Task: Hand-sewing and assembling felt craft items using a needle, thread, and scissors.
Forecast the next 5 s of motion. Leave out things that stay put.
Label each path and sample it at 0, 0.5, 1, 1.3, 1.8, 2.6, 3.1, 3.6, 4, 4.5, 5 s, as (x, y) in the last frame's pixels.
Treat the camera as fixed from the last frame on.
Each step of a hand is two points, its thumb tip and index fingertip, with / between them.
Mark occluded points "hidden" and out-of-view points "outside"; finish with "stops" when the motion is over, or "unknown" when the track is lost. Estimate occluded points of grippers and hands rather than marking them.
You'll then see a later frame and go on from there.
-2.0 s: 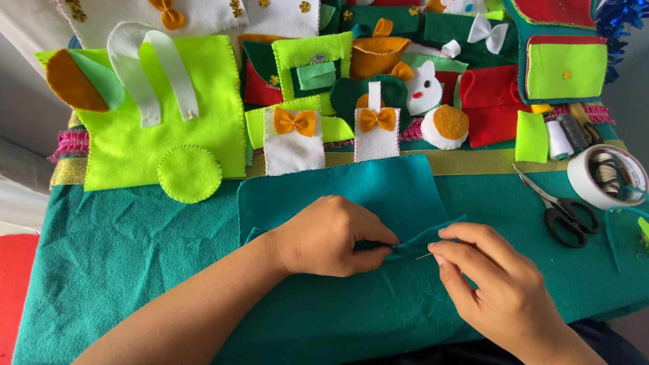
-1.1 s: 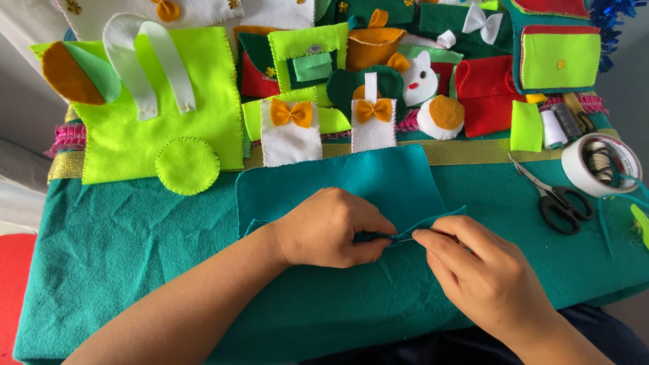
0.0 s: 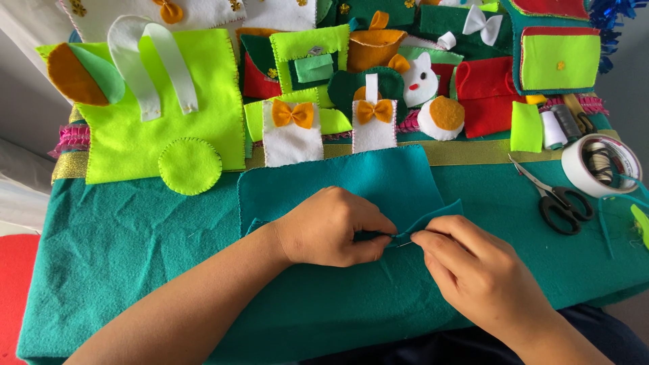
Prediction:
sewing needle with thread: (405, 244) (399, 249) (392, 250) hidden hidden hidden hidden hidden hidden (402, 218) (410, 229)
left hand: (385, 242)/(394, 241) (392, 249)/(395, 246) (391, 227)/(378, 235) (399, 233)/(381, 240) (399, 241)/(386, 237) (400, 239)/(383, 244) (392, 236)/(376, 245) (398, 236)/(383, 243) (404, 236)/(387, 244) (404, 236)/(389, 245) (401, 245)/(396, 251)
right hand: (425, 246)/(414, 238) (418, 252)/(410, 240) (408, 252)/(404, 245) (412, 251)/(405, 237) (464, 352)/(472, 330) (412, 263)/(404, 258) (414, 256)/(412, 264) (414, 260)/(406, 263) (412, 253)/(412, 260) (413, 255)/(420, 271) (418, 236)/(414, 238)

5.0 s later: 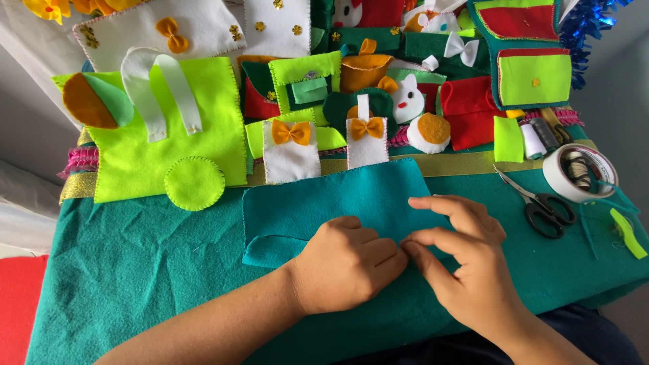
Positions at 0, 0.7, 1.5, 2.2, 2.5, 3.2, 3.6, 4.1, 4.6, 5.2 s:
sewing needle with thread: (403, 239) (416, 256) (414, 255) (415, 274) (419, 282) hidden hidden hidden hidden hidden
left hand: (395, 254)/(391, 260) (403, 251)/(392, 255) (404, 249)/(390, 255) (403, 250)/(392, 254) (411, 258)/(395, 252) (394, 241)/(379, 246) (397, 241)/(393, 239) (402, 254)/(399, 244) (401, 249)/(399, 246) (397, 249)/(396, 244)
right hand: (410, 245)/(407, 247) (439, 248)/(422, 244) (432, 254)/(422, 245) (418, 274)/(413, 257) (418, 267)/(413, 261) (464, 312)/(459, 303) (425, 345)/(433, 327) (418, 277)/(417, 272) (415, 273)/(410, 271) (437, 249)/(434, 239)

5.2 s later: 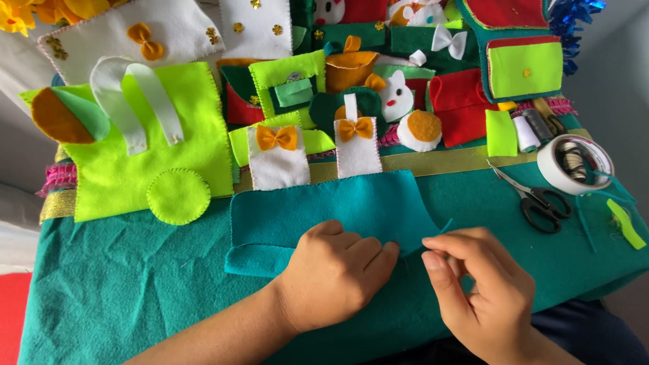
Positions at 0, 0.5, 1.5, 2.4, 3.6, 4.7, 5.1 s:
sewing needle with thread: hidden hidden (414, 263) (392, 291) hidden hidden hidden
right hand: (431, 256)/(428, 245) (405, 252)/(404, 250) (442, 261)/(424, 255) (419, 288)/(398, 272) (414, 289)/(411, 289) (416, 261)/(426, 257) (413, 262)/(406, 256)

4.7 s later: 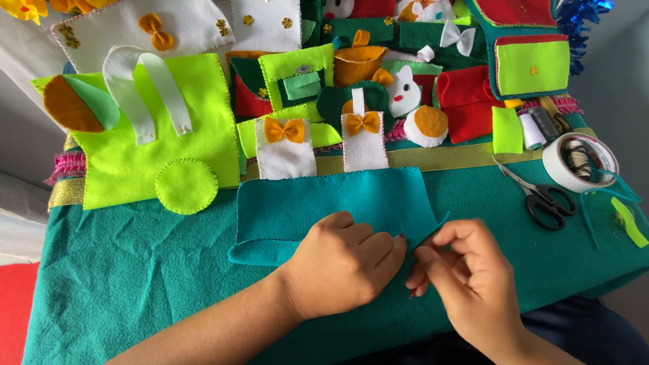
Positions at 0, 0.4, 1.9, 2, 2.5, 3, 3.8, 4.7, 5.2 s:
left hand: (401, 245)/(393, 247) (400, 248)/(389, 255) (393, 237)/(393, 237) (393, 236)/(393, 236) (393, 240)/(395, 242) (394, 242)/(394, 242) (390, 233)/(377, 237) (392, 240)/(380, 248) (391, 241)/(381, 248)
right hand: (420, 255)/(430, 251) (417, 255)/(411, 249) (438, 252)/(421, 253) (436, 254)/(419, 255) (418, 262)/(401, 256) (401, 265)/(395, 263) (437, 290)/(423, 279) (412, 268)/(407, 272) (404, 261)/(405, 266)

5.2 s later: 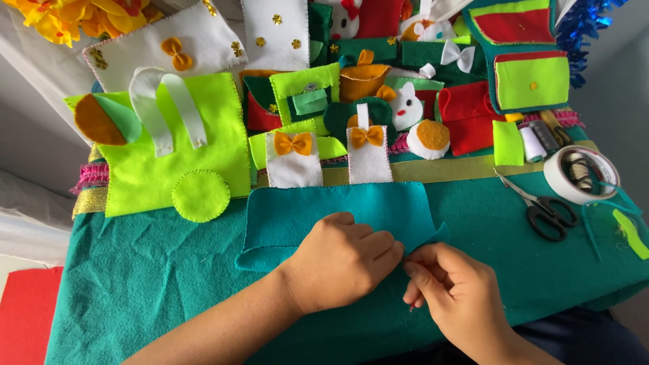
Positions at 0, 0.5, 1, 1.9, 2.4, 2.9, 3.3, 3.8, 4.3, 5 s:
sewing needle with thread: hidden hidden (421, 265) (412, 275) (407, 280) (415, 276) (416, 258) (412, 252) (407, 254) (407, 252)
left hand: (393, 250)/(384, 256) (399, 252)/(383, 265) (392, 246)/(393, 247) (398, 254)/(389, 258) (396, 252)/(386, 260) (399, 250)/(394, 253) (399, 257)/(396, 251) (397, 256)/(387, 255) stops
right hand: (406, 269)/(407, 274) (411, 256)/(410, 253) (448, 254)/(424, 254) (428, 254)/(417, 250) (414, 279)/(406, 263) (418, 269)/(412, 261) (437, 252)/(420, 248) (436, 248)/(419, 241) (428, 254)/(416, 245) (429, 252)/(417, 244)

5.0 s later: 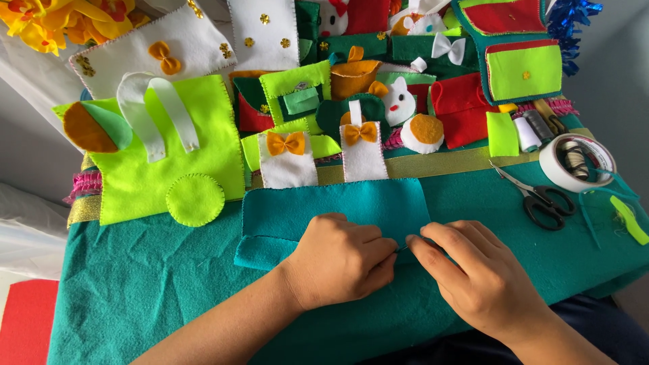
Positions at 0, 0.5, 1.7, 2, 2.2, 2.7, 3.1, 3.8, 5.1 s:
sewing needle with thread: (402, 248) (402, 249) (404, 305) (424, 331) (438, 345) hidden hidden hidden hidden
left hand: (393, 253)/(384, 253) (391, 253)/(382, 254) (394, 246)/(386, 252) (391, 254)/(381, 262) (394, 243)/(380, 248) (405, 251)/(387, 253) (401, 249)/(397, 239) (400, 251)/(399, 246) (402, 257)/(403, 252)
right hand: (424, 248)/(412, 240) (424, 249)/(411, 241) (411, 303)/(400, 294) (414, 355)/(417, 345) (435, 336)/(422, 328) (428, 249)/(422, 254) (422, 267)/(412, 278) (411, 265)/(407, 279) (454, 241)/(445, 245)

